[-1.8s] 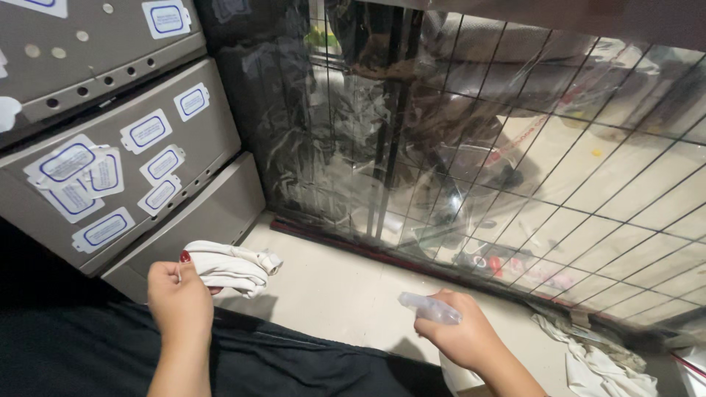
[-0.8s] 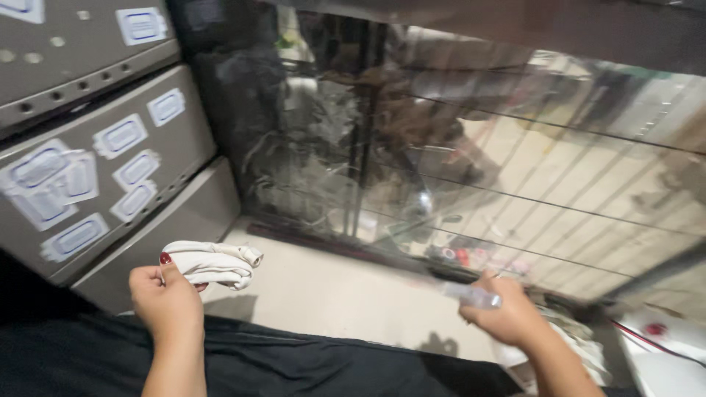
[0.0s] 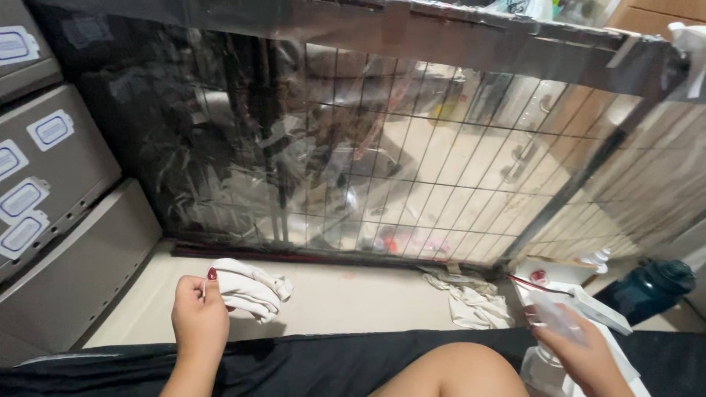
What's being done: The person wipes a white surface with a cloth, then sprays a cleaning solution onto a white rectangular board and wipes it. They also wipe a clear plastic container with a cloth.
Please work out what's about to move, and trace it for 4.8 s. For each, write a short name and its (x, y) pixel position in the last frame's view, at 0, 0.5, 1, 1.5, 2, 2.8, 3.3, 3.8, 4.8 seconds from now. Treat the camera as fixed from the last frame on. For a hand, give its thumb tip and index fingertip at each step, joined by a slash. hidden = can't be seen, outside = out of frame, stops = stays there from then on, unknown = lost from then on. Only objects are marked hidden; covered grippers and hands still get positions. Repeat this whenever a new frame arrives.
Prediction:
white cleaning cloth: (249, 289) (263, 273) (222, 292) (131, 292) (204, 320) (131, 310) (259, 286) (336, 266) (306, 272)
left hand: (213, 272)/(212, 289) (221, 275)/(225, 281) (184, 274)/(192, 282) (57, 318)/(71, 333) (76, 316)/(92, 332) (70, 314)/(100, 330) (69, 314)/(100, 334) (88, 307)/(116, 335) (76, 308)/(114, 336)
right hand: (537, 331)/(538, 309) (504, 297)/(502, 275) (222, 353)/(209, 266) (157, 301)/(124, 283) (230, 347)/(195, 347) (138, 331)/(117, 312) (281, 304)/(257, 279) (353, 274)/(335, 254) (316, 267)/(303, 265)

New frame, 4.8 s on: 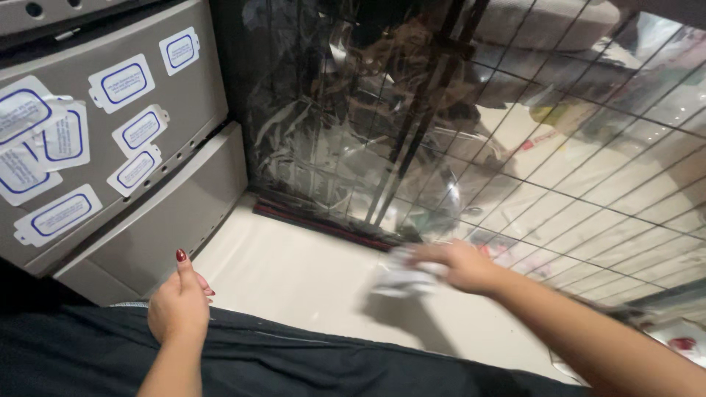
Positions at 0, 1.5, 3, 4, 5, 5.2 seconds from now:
white cleaning cloth: (404, 273) (397, 266) (369, 307) (486, 341) stops
left hand: (180, 254)/(206, 290) (191, 254)/(206, 294) (186, 252)/(200, 286) (413, 296)/(412, 309) (664, 388)/outside (660, 387)/outside
right hand: (424, 274)/(408, 267) (416, 280)/(403, 270) (393, 357)/(363, 340) outside outside outside

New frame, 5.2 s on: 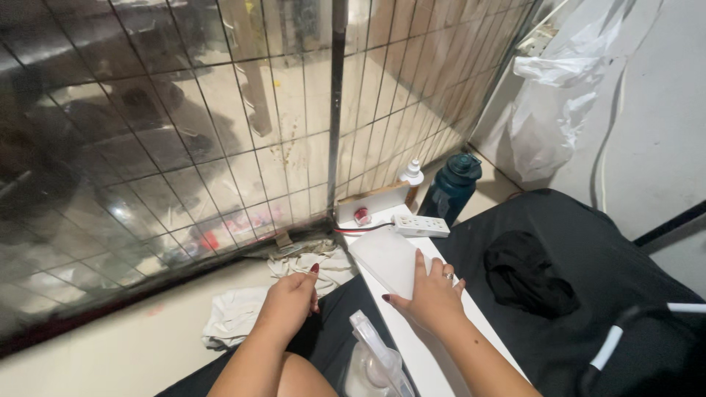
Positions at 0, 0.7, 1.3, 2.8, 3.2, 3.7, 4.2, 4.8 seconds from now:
white rectangular board with legs: (428, 336) (428, 336) (428, 336) (415, 324) (439, 333) (490, 291) hidden outside
flat translucent plastic container: (388, 262) (319, 274) (311, 271) stops
white power strip: (420, 226) (420, 226) (398, 239) (325, 258) stops
left hand: (314, 273)/(315, 299) (277, 273)/(279, 294) (285, 276)/(286, 300) (284, 281)/(281, 303) (259, 278)/(267, 299) (256, 195)/(254, 214) (72, 143)/(111, 136) outside
right hand: (385, 302)/(423, 250) (321, 302)/(349, 259) (405, 243)/(404, 225) (420, 293)/(453, 289) (444, 259)/(464, 265) (483, 166)/(523, 174) (251, 185)/(303, 165) outside

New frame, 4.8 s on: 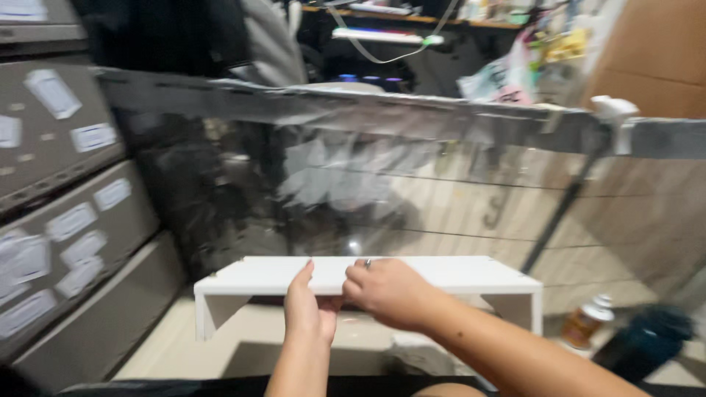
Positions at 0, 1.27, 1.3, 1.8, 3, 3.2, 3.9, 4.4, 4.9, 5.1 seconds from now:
clear spray bottle: hidden hidden hidden hidden outside outside (294, 348) (288, 352) stops
white rectangular board with legs: (370, 276) (243, 320) stops
left hand: (307, 256)/(321, 255) (193, 332)/(215, 334) (193, 332)/(214, 334) (177, 345)/(202, 340) (401, 324)/(400, 330) (347, 320)/(344, 316) (181, 325)/(193, 336) (180, 324)/(193, 337) (153, 329)/(180, 340) (150, 329)/(179, 339)
right hand: (362, 304)/(362, 291) (321, 325)/(345, 313) (320, 327)/(344, 315) (319, 343)/(350, 313) outside (504, 377)/(507, 350) (285, 352)/(287, 338) (276, 355)/(278, 343) (267, 345)/(273, 341) (265, 349)/(276, 348)

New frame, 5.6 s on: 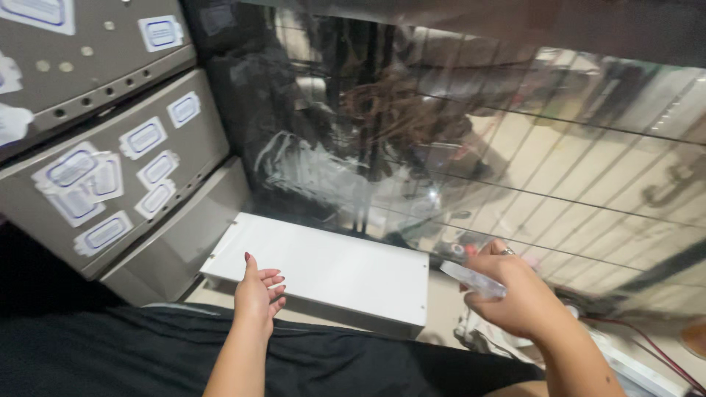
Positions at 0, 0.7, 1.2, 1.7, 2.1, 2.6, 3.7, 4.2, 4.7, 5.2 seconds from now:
white cleaning cloth: (491, 336) (491, 336) (478, 329) (505, 311) (458, 262) (258, 265) (259, 239) (409, 259) (263, 247) (411, 296)
clear spray bottle: (485, 298) outside outside hidden hidden hidden hidden hidden hidden hidden
left hand: (247, 255)/(278, 272) (300, 256)/(319, 282) (308, 261)/(324, 289) (286, 244)/(311, 269) (248, 234)/(280, 256) (134, 242)/(176, 248) (239, 263)/(284, 267) (228, 275)/(279, 282) (206, 290)/(260, 275) (218, 272)/(268, 278)
right hand: (470, 295)/(466, 286) outside (466, 329)/(478, 307) (515, 298)/(503, 289) (491, 267)/(476, 251) (228, 302)/(220, 265) (264, 244)/(257, 220) (410, 260)/(415, 246) (251, 279)/(230, 266) (423, 325)/(391, 311)

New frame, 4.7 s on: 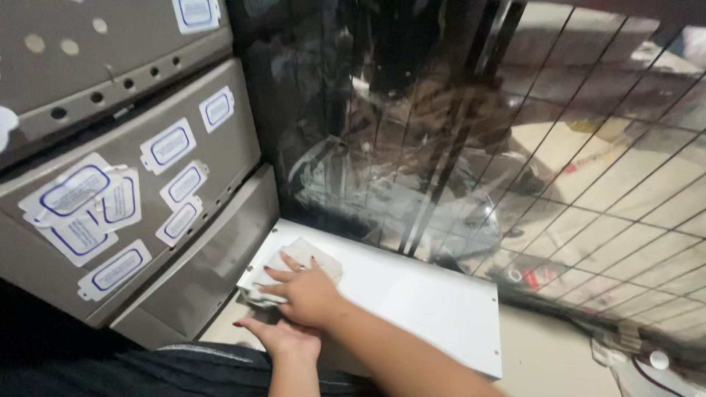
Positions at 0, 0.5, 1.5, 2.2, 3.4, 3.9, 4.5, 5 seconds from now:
white cleaning cloth: (298, 271) (472, 340) (330, 259) (544, 329) (76, 197) (237, 165) (252, 249) (252, 218)
left hand: (235, 325)/(293, 302) (250, 303)/(302, 306) (288, 311)/(302, 320) (282, 309)/(297, 321) (56, 333)/(65, 329) (73, 324)/(112, 318) (49, 348)/(130, 333) (75, 343)/(140, 337)
right hand: (287, 313)/(264, 296) (496, 382)/(456, 362) (304, 280)/(300, 251) (566, 320)/(566, 309) (75, 257)/(72, 193) (234, 157)/(242, 148) (265, 253)/(258, 244) (253, 215)/(263, 194)

